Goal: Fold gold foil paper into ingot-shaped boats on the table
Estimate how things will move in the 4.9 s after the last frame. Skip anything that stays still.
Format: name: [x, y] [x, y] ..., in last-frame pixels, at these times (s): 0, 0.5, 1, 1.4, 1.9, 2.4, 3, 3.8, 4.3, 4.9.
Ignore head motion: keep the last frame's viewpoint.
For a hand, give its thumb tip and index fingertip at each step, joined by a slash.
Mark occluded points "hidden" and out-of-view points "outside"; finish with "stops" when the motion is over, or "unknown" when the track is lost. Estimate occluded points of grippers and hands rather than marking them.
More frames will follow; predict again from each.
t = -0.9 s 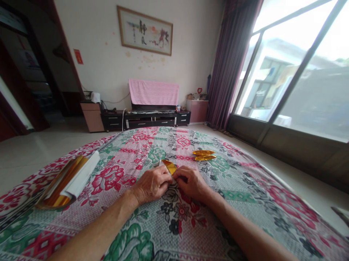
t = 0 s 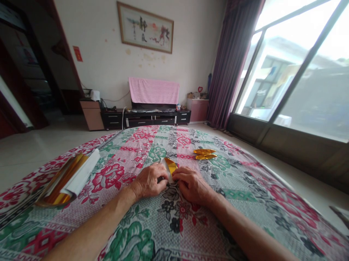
left hand: [165, 180]/[168, 183] [166, 175]/[166, 179] [168, 172]/[168, 177] [169, 173]/[168, 176] [169, 173]/[169, 174] [169, 173]/[168, 177] [168, 172]/[169, 177] [163, 170]/[165, 173] [168, 175]/[165, 172] [161, 170]/[165, 173]

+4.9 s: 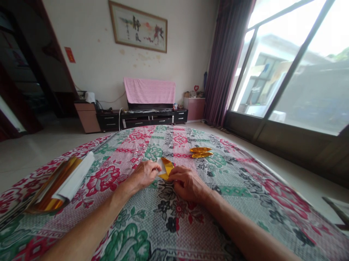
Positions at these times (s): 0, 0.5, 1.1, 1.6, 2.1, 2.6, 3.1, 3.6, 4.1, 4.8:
right hand: [178, 183]/[167, 183] [177, 184]/[165, 181] [176, 186]/[167, 185] [177, 186]/[166, 185] [177, 186]/[167, 183] [177, 174]/[171, 168] [172, 170]/[172, 161] [169, 161]/[170, 161] [168, 160]/[168, 159] [172, 155]/[169, 156]

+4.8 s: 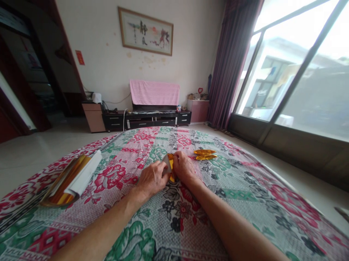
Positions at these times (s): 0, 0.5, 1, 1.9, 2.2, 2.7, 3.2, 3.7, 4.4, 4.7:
gold foil paper with white backing: [170, 166] [175, 160] [175, 157] [166, 153] [169, 154] [170, 155] [170, 155] [170, 154] [164, 155] [164, 157]
left hand: [168, 173]/[166, 171] [169, 164]/[166, 171] [178, 170]/[179, 173] [162, 162]/[161, 165] [162, 163]/[161, 166] [162, 162]/[162, 166] [164, 160]/[164, 162] [164, 159]/[163, 162] [157, 157]/[157, 160] [156, 159]/[158, 159]
right hand: [177, 156]/[174, 157] [184, 151]/[181, 151] [186, 151]/[182, 151] [171, 155]/[173, 147] [168, 160]/[170, 153] [167, 161]/[170, 154] [167, 160]/[170, 154] [166, 160]/[169, 154] [175, 152]/[170, 153] [173, 155]/[171, 152]

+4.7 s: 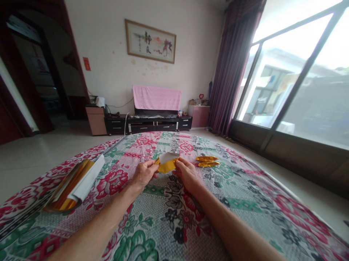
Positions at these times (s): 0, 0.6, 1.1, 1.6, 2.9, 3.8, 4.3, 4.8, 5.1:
gold foil paper with white backing: [167, 163] [168, 171] [168, 174] [168, 175] [169, 176] [171, 181] stops
left hand: [159, 165]/[161, 165] [159, 169]/[162, 167] [159, 173]/[163, 165] [159, 174]/[162, 166] [160, 176]/[162, 177] [160, 178]/[163, 179] [161, 180]/[164, 182] [160, 182]/[166, 184] [161, 182]/[165, 186]
right hand: [176, 161]/[173, 159] [179, 171]/[173, 167] [179, 173]/[177, 165] [180, 173]/[176, 173] [180, 173]/[178, 175] [183, 175]/[179, 176] [186, 177]/[181, 178] [185, 181]/[177, 176] [184, 181]/[177, 181]

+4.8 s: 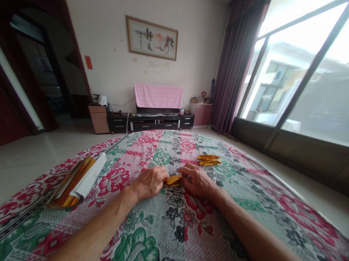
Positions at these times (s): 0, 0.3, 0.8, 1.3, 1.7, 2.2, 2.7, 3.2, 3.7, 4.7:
gold foil paper with white backing: [173, 181] [173, 181] [174, 181] [173, 182] [173, 183] [173, 184] [175, 179] [175, 169] [174, 172] [175, 172]
left hand: [162, 180]/[167, 183] [162, 180]/[166, 184] [161, 180]/[166, 184] [158, 183]/[166, 184] [167, 182]/[166, 184] [166, 184]/[169, 183] [167, 183]/[167, 183] [172, 175]/[169, 174] [168, 173]/[169, 174] [172, 173]/[174, 178]
right hand: [187, 179]/[179, 175] [185, 180]/[178, 180] [186, 181]/[178, 181] [186, 183]/[180, 182] [181, 182]/[180, 180] [182, 184]/[181, 181] [181, 180]/[178, 175] [178, 175]/[172, 168] [180, 170]/[176, 169] [179, 171]/[173, 170]

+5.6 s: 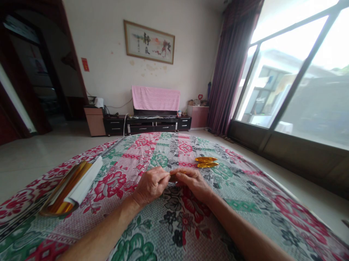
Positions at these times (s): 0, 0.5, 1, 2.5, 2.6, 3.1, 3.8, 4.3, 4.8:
right hand: [178, 173]/[171, 171] [178, 172]/[173, 171] [178, 173]/[173, 172] [180, 171]/[173, 173] [180, 171]/[173, 169] [178, 176]/[170, 177] [174, 179]/[172, 182] [178, 176]/[173, 178] [180, 175]/[176, 174]

